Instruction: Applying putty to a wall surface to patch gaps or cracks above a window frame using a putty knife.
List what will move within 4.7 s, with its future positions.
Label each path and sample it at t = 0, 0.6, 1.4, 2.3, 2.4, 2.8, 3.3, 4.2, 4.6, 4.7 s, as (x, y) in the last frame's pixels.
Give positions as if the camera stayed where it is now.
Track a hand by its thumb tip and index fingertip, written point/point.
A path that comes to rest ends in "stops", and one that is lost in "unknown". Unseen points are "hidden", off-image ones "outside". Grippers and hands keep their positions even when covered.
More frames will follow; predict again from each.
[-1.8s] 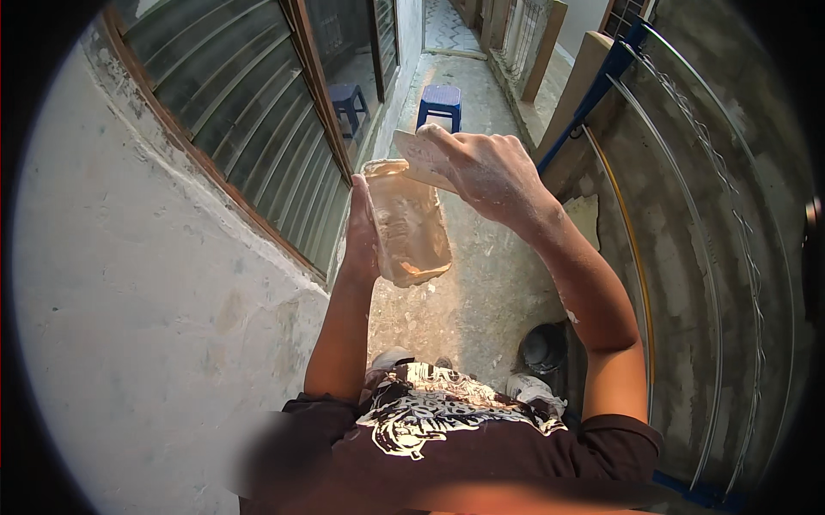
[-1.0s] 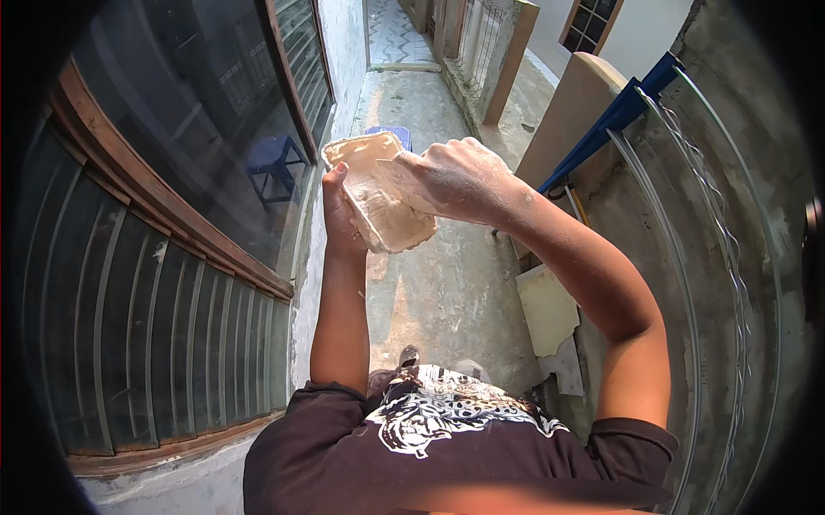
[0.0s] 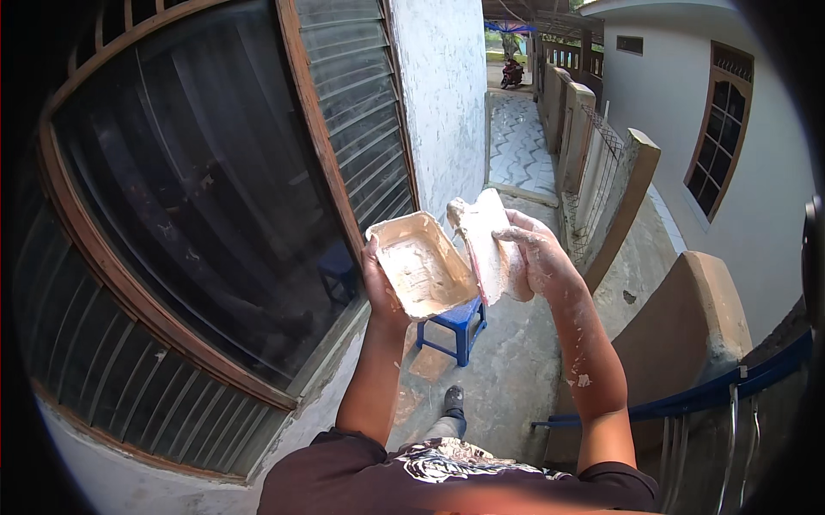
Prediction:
rectangular plastic putty tub: (420, 265) (422, 177) (403, 155) (346, 107) (346, 103) (362, 60) outside outside outside outside
wide flat putty scraper: (490, 245) (470, 155) (426, 143) (365, 97) (365, 94) (379, 58) outside outside outside outside
left hand: (372, 239)/(405, 227) (387, 162)/(408, 155) (374, 147)/(385, 142) (319, 88)/(339, 83) (320, 83)/(341, 79) (339, 41)/(358, 41) outside outside outside outside
right hand: (500, 233)/(489, 216) (475, 145)/(469, 143) (423, 133)/(414, 135) (368, 86)/(355, 86) (369, 83)/(357, 83) (384, 47)/(373, 47) outside outside outside outside

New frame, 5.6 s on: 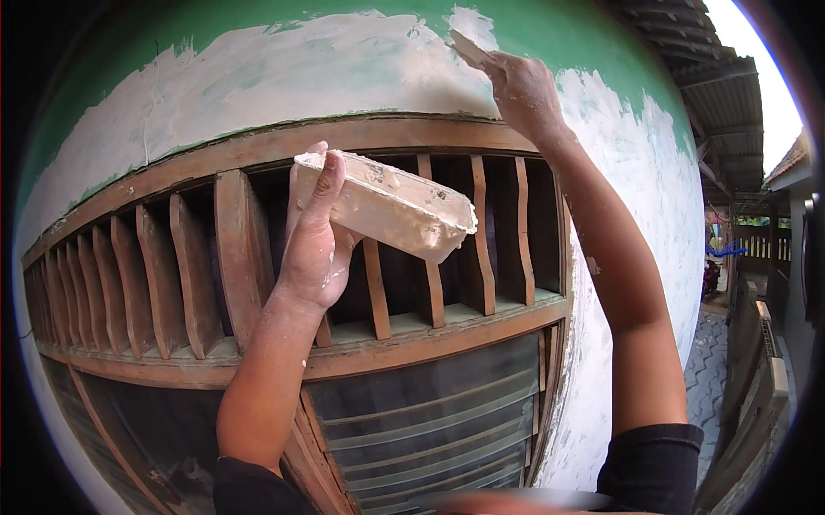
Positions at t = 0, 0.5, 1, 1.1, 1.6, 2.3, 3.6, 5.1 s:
rectangular plastic putty tub: (384, 203) (358, 199) (369, 196) (337, 190) (329, 196) (296, 189) (260, 167) (241, 139)
wide flat putty scraper: (474, 53) (473, 114) (446, 53) (365, 87) (486, 112) (366, 73) (421, 20) (446, 44)
left hand: (318, 155)/(333, 145) (299, 156)/(303, 145) (298, 152)/(309, 140) (268, 151)/(289, 141) (251, 157)/(273, 144) (229, 158)/(249, 146) (195, 125)/(208, 113) (180, 102)/(189, 96)
right hand: (488, 66)/(481, 60) (501, 118)/(489, 108) (461, 70)/(454, 62) (417, 94)/(407, 88) (504, 127)/(489, 110) (410, 88)/(406, 86) (419, 30)/(417, 18) (453, 53)/(444, 36)

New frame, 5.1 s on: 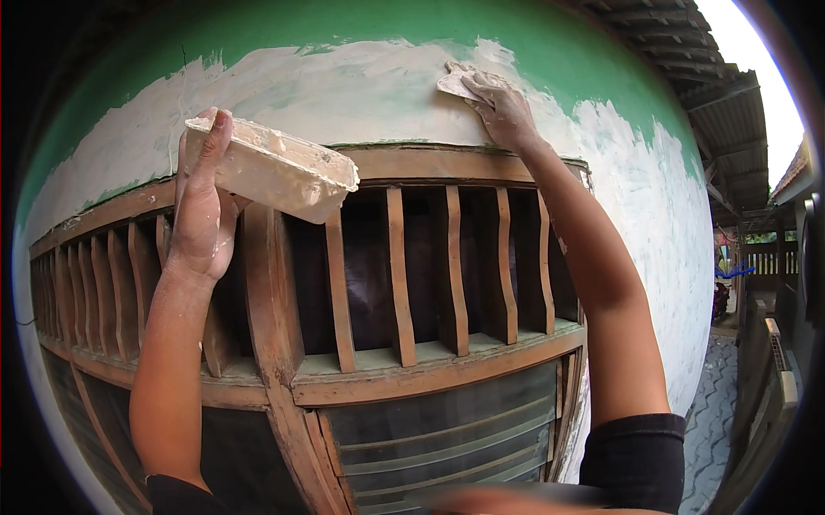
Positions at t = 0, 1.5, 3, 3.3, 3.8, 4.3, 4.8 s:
rectangular plastic putty tub: (273, 166) (300, 180) (245, 220) (249, 223) (182, 196) (133, 208) (156, 208)
wide flat putty scraper: (464, 82) (457, 112) (543, 91) (341, 81) (414, 38) (271, 34) (297, 52)
left hand: (217, 122)/(220, 116) (241, 138)/(254, 132) (178, 173)/(197, 168) (193, 178)/(213, 176) (120, 148)/(139, 139) (71, 167)/(93, 156) (100, 173)/(107, 167)
right hand: (471, 91)/(463, 75) (470, 123)/(465, 114) (549, 107)/(548, 104) (387, 102)/(385, 100) (427, 52)/(423, 55) (301, 55)/(293, 51) (279, 68)/(281, 68)

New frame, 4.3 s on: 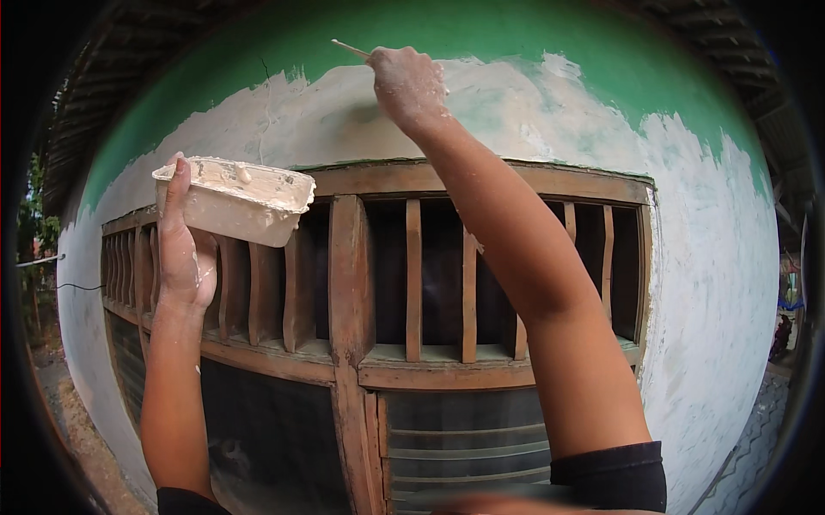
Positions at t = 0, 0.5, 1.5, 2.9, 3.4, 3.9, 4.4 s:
rectangular plastic putty tub: (237, 200) (259, 201) (205, 264) (222, 487) (210, 507) outside outside
wide flat putty scraper: (357, 51) (384, 66) (278, 118) (294, 465) (280, 476) (255, 513) (277, 500)
left hand: (176, 164)/(195, 154) (207, 170)/(209, 163) (160, 239)/(163, 223) (180, 481)/(190, 463) (168, 508)/(171, 485) outside/(156, 501) outside/(164, 501)
right hand: (389, 71)/(381, 66) (369, 81)/(371, 80) (261, 123)/(263, 124) (308, 478)/(305, 474) (290, 489)/(285, 486) outside/(259, 510) (291, 508)/(284, 505)

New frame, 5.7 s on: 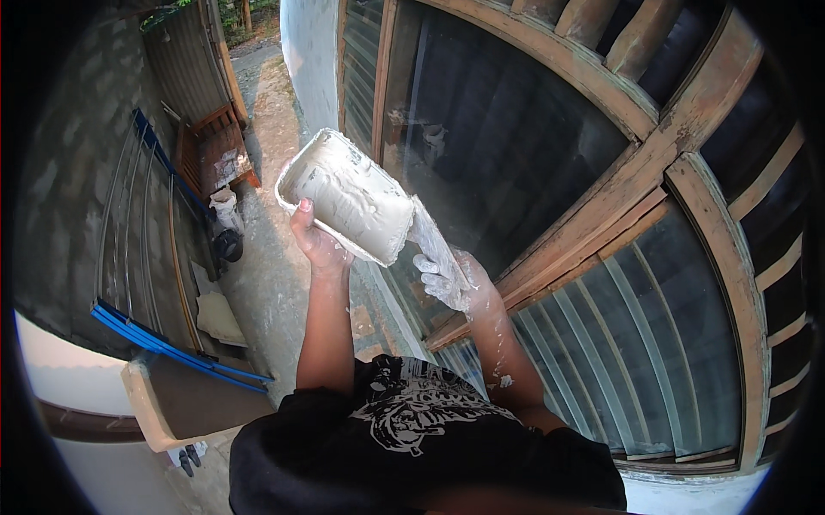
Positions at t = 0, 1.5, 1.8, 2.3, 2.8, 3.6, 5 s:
rectangular plastic putty tub: (346, 197) (365, 206) (400, 222) (414, 234) (482, 144) hidden hidden
wide flat putty scraper: (436, 245) (453, 211) (455, 188) (449, 177) (587, 80) hidden hidden
left hand: (296, 201)/(317, 165) (333, 211)/(335, 172) (371, 211)/(375, 171) (374, 186)/(405, 173) (440, 83)/(449, 36) unknown
right hand: (437, 244)/(413, 239) (458, 207)/(460, 194) (451, 193)/(465, 182) (450, 189)/(465, 174) (602, 89)/(613, 67) unknown

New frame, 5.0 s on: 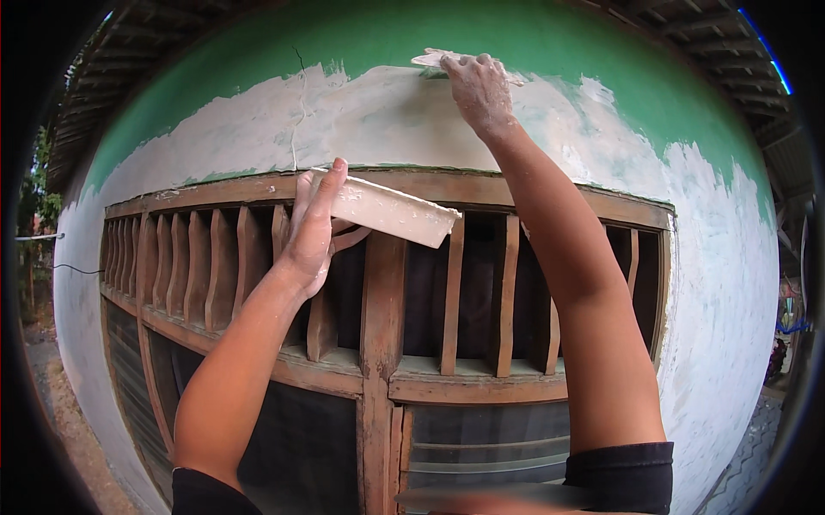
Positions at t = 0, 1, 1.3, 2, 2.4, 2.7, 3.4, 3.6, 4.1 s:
rectangular plastic putty tub: (384, 207) (379, 222) (371, 217) (375, 229) (388, 224) (388, 218) (384, 197) (406, 177) (441, 150)
wide flat putty scraper: (458, 64) (415, 112) (525, 77) (370, 74) (482, 87) (525, 68) (457, 58) (568, 60) (518, 72)
left hand: (337, 159)/(340, 172) (332, 185)/(336, 194) (330, 178)/(335, 194) (331, 181)/(335, 195) (345, 179)/(345, 195) (346, 172)/(342, 192) (341, 155)/(336, 171) (362, 129)/(356, 145) (400, 106)/(395, 123)
right hand: (457, 72)/(449, 65) (428, 121)/(421, 119) (516, 81)/(510, 75) (378, 79)/(372, 81) (480, 99)/(478, 94) (523, 77)/(522, 70) (463, 66)/(462, 64) (566, 66)/(564, 65) (528, 87)/(524, 81)

